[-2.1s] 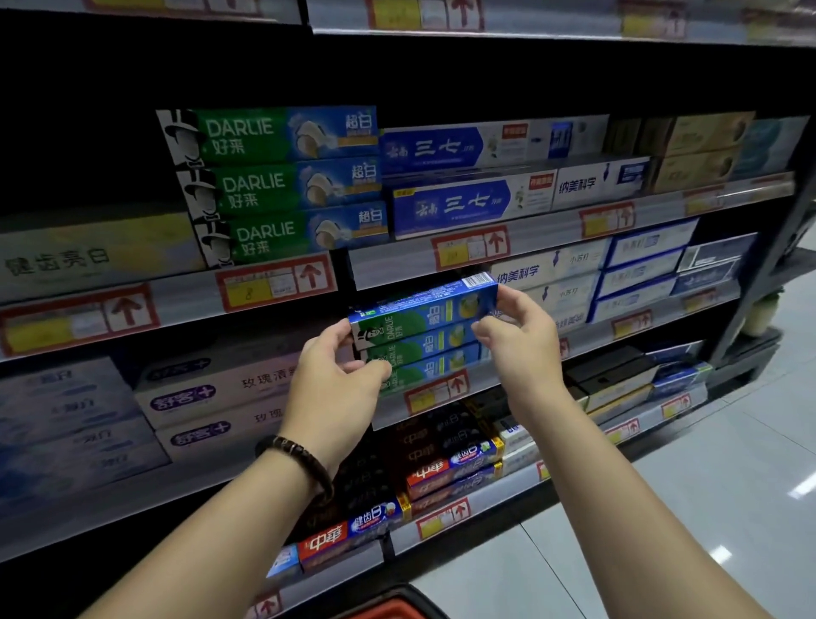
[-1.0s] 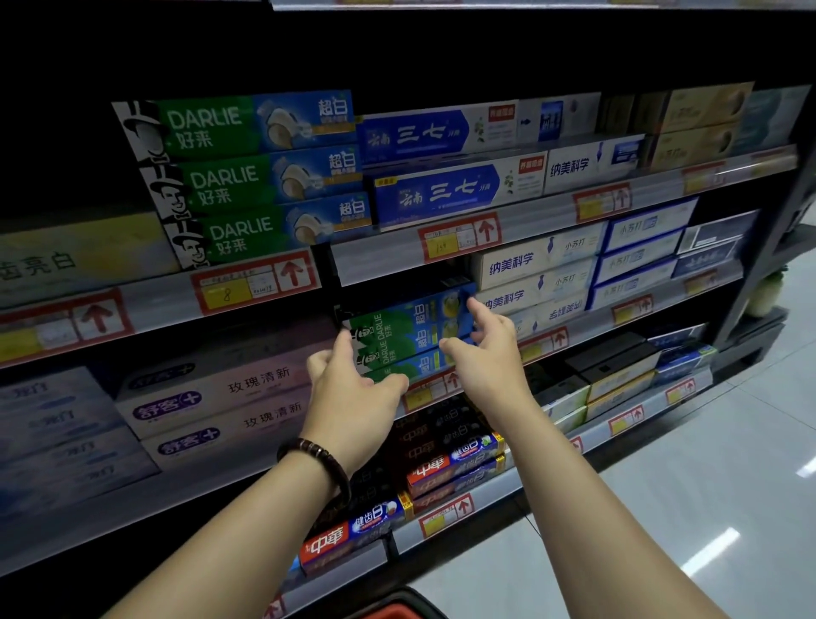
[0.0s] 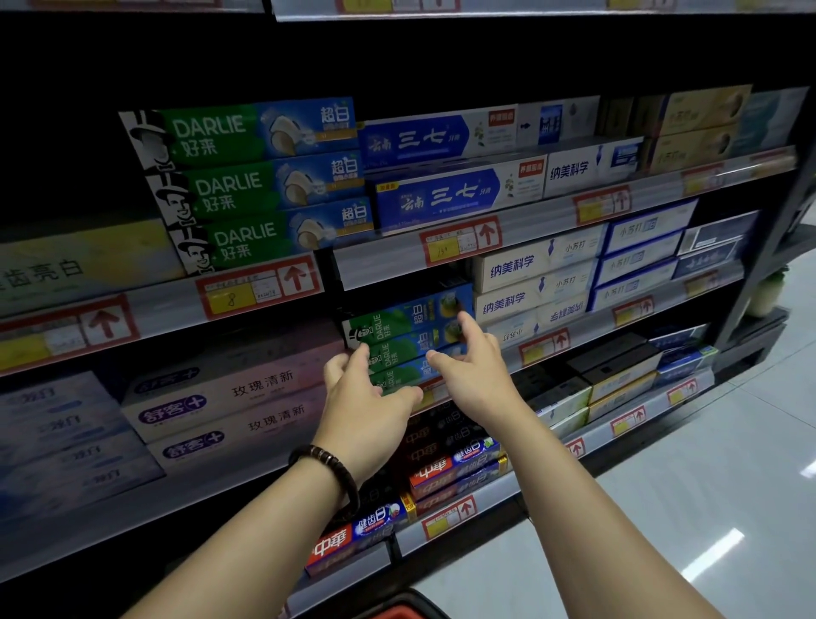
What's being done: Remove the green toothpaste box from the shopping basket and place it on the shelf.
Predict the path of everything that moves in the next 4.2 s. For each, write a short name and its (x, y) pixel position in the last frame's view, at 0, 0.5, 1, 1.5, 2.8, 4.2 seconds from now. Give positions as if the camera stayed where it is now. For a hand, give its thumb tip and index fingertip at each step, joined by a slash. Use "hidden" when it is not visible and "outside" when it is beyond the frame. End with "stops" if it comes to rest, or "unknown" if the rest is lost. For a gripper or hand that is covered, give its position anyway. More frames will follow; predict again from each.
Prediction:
left hand: (415, 380)/(362, 335) (398, 380)/(359, 336) (371, 408)/(338, 374) (324, 460)/(307, 420) outside outside
right hand: (429, 349)/(460, 307) (439, 354)/(451, 329) (448, 363)/(458, 347) (430, 417)/(436, 401) outside outside

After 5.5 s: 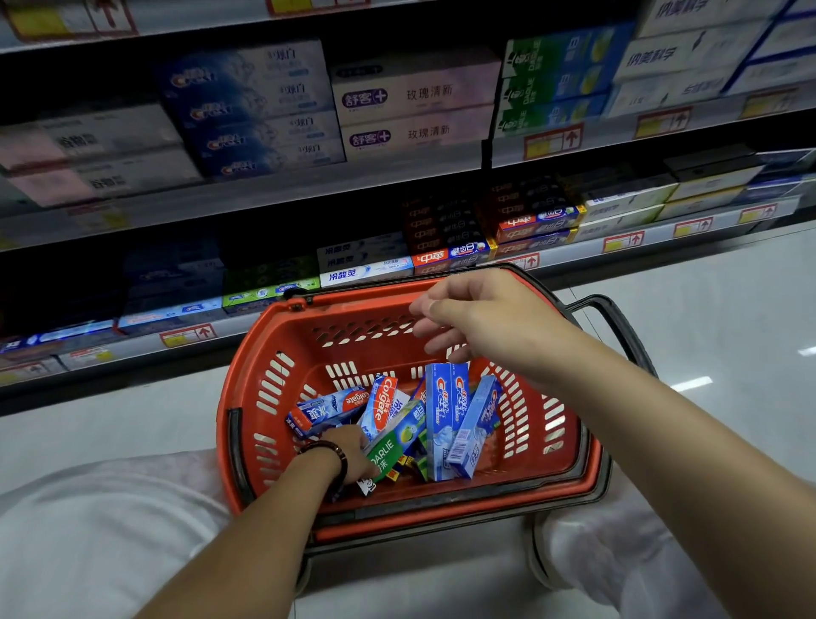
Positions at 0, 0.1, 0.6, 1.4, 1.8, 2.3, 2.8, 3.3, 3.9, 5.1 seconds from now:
green Darlie toothpaste box: (394, 443) (393, 442) (386, 430) (387, 364) (406, 314) (415, 272) (413, 239) (430, 192) (432, 181) (439, 176)
left hand: (380, 468)/(367, 450) (380, 464)/(367, 455) (363, 433)/(363, 437) (348, 345)/(353, 349) (354, 293)/(364, 295) (347, 267)/(372, 272) (346, 236)/(374, 231) (344, 259)/(332, 180) (339, 230)/(320, 180) (339, 226)/(333, 212)
right hand: (426, 302)/(415, 311) (429, 299)/(416, 309) (431, 295)/(418, 307) (448, 282)/(439, 294) (476, 267)/(474, 279) (480, 298)/(488, 237) (483, 270)/(494, 212) (502, 247)/(517, 185) (506, 224)/(539, 184) (545, 200)/(547, 184)

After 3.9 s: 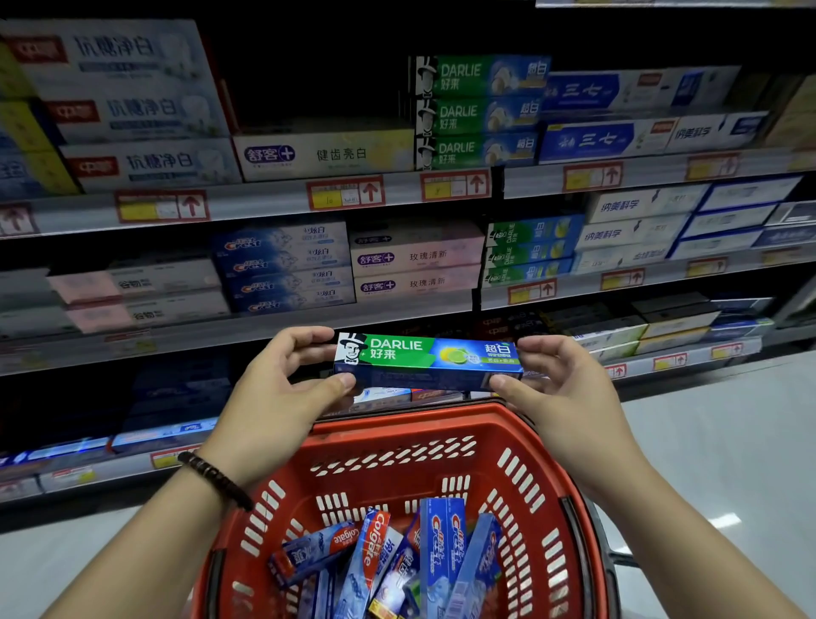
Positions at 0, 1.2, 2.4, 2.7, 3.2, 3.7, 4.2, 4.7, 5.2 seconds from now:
green Darlie toothpaste box: (428, 359) (434, 355) (526, 334) (558, 294) (559, 242) (555, 212) (550, 214) (545, 206) (541, 206)
left hand: (349, 379)/(336, 337) (348, 375)/(345, 362) (428, 347)/(427, 341) (468, 313)/(466, 310) (505, 275)/(497, 232) (543, 256)/(512, 204) (546, 254)/(508, 198) (547, 248)/(495, 198) (543, 242)/(494, 198)
right hand: (491, 378)/(517, 345) (523, 359)/(523, 347) (622, 342)/(617, 333) (656, 288)/(652, 278) (625, 255)/(628, 239) (599, 221)/(605, 207) (591, 220)/(598, 199) (561, 223)/(594, 198) (555, 232)/(584, 204)

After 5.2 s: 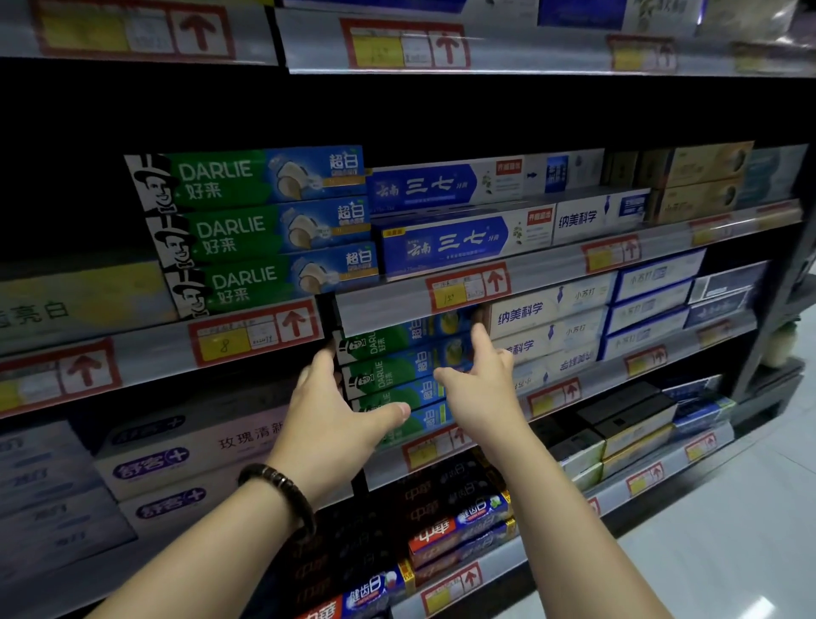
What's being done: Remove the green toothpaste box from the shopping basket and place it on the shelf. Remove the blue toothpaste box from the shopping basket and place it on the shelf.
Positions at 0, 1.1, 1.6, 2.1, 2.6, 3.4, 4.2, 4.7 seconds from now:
left hand: (413, 395)/(340, 332) (409, 394)/(337, 335) (390, 391)/(323, 337) (379, 422)/(329, 373) (373, 469)/(338, 412) outside/(221, 597) outside outside
right hand: (442, 362)/(475, 317) (425, 372)/(457, 328) (444, 373)/(469, 333) (448, 393)/(468, 353) (455, 413)/(466, 372) (441, 587)/(438, 527) outside outside

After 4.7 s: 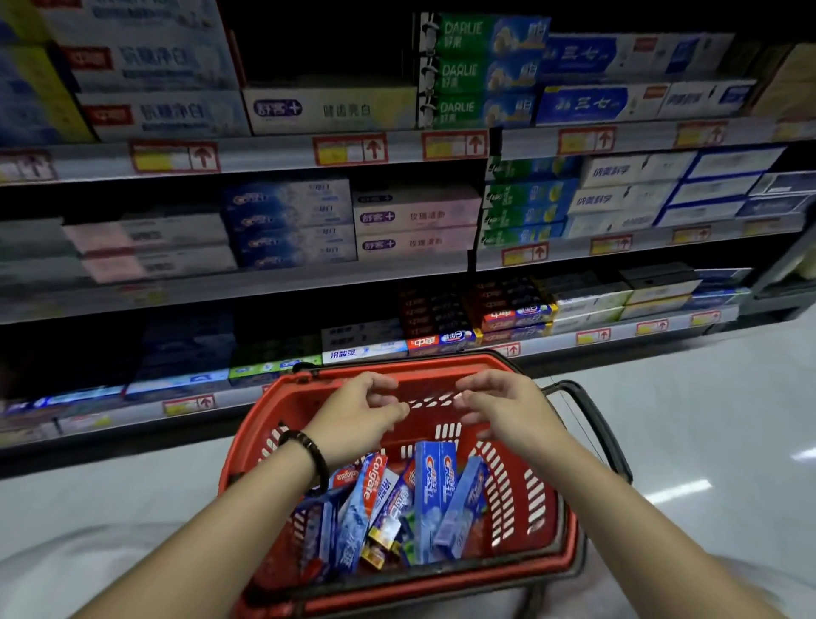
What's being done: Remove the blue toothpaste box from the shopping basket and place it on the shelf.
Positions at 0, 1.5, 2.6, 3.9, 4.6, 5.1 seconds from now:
blue Crest toothpaste box: (462, 505) (472, 498) (469, 465) (441, 396) (417, 375) (373, 355)
left hand: (406, 403)/(399, 384) (459, 522)/(442, 513) (449, 513)/(444, 500) (460, 434)/(439, 430) (341, 358)/(348, 356) (310, 362)/(310, 355)
right hand: (465, 395)/(458, 389) (514, 423)/(507, 424) (509, 413)/(505, 418) (460, 461)/(461, 421) (464, 416)/(464, 373) (437, 383)/(454, 350)

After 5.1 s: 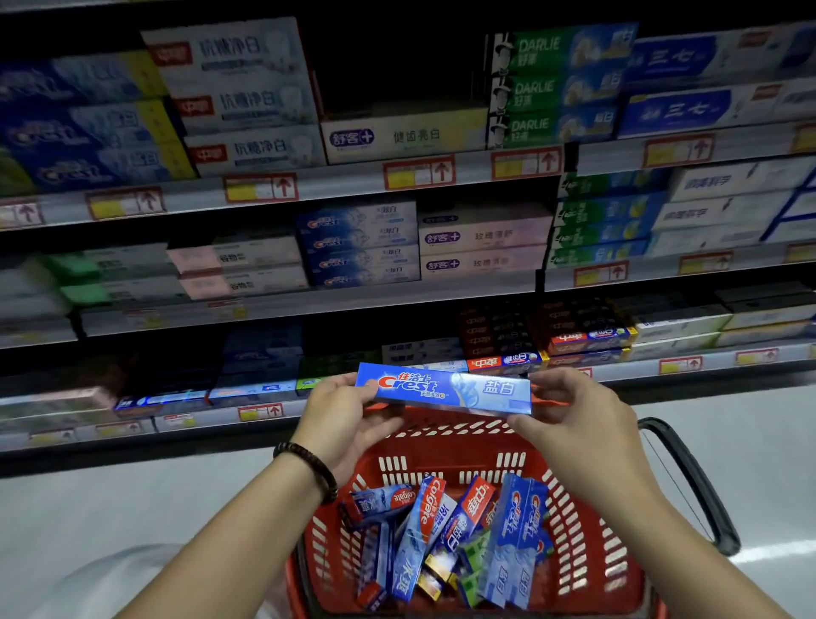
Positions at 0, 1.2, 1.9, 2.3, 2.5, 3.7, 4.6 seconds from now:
blue Crest toothpaste box: (444, 389) (339, 396) (254, 388) (238, 379) (236, 377) (255, 364) (259, 364)
left hand: (375, 386)/(375, 378) (249, 409)/(248, 407) (175, 400)/(176, 385) (183, 396)/(179, 382) (189, 391)/(181, 379) (224, 375)/(219, 374) (217, 376)/(217, 378)
right hand: (505, 416)/(525, 383) (419, 394)/(421, 395) (323, 382)/(328, 372) (291, 375)/(292, 366) (286, 370)/(285, 367) (282, 371)/(290, 371) (299, 366)/(301, 368)

